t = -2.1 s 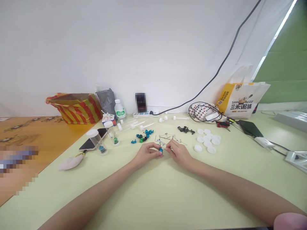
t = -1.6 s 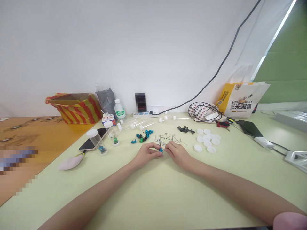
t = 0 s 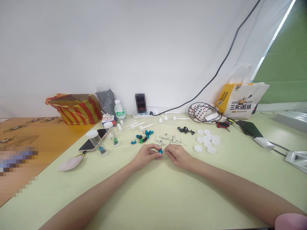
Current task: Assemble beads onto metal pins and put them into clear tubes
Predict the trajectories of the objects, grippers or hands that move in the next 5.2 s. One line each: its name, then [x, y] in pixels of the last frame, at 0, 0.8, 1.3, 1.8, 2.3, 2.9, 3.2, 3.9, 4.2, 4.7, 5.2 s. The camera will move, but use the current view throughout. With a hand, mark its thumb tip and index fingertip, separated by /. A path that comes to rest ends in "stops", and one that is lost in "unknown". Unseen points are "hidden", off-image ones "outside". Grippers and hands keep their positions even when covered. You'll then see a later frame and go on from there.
blue bead on a metal pin: [161, 151] [161, 152] [160, 152] [158, 147] [156, 144] stops
thin metal pin: [170, 142] [170, 142] [170, 142] [171, 142] [168, 147] [165, 153] stops
left hand: [162, 155]/[161, 152] [161, 155]/[160, 152] [161, 154]/[160, 151] [159, 149]/[157, 147] [157, 145]/[155, 144] stops
right hand: [168, 152]/[166, 155] [168, 153]/[167, 156] [168, 152]/[167, 154] [168, 153]/[167, 155] [168, 153]/[167, 155] [168, 154]/[167, 155] [168, 154]/[167, 155] [188, 135]/[189, 132] [190, 135]/[190, 135] [193, 135]/[190, 136] [192, 136]/[189, 138]

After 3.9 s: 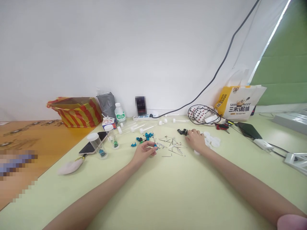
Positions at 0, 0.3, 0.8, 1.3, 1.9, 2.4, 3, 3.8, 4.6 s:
blue bead on a metal pin: [156, 146] [155, 146] [155, 147] [156, 147] [158, 149] [161, 152] stops
black bead: hidden hidden hidden [187, 136] [173, 140] [165, 152] stops
left hand: [158, 148]/[156, 146] [158, 148]/[156, 146] [158, 148]/[156, 146] [158, 148]/[157, 145] [158, 150]/[157, 147] [161, 155]/[162, 149] stops
right hand: [188, 137]/[189, 135] [190, 137]/[190, 137] [193, 137]/[190, 139] [192, 138]/[189, 140] [176, 141]/[173, 142] [167, 153]/[163, 153] [167, 154]/[164, 154] [166, 154]/[165, 155] [164, 156]/[164, 153]

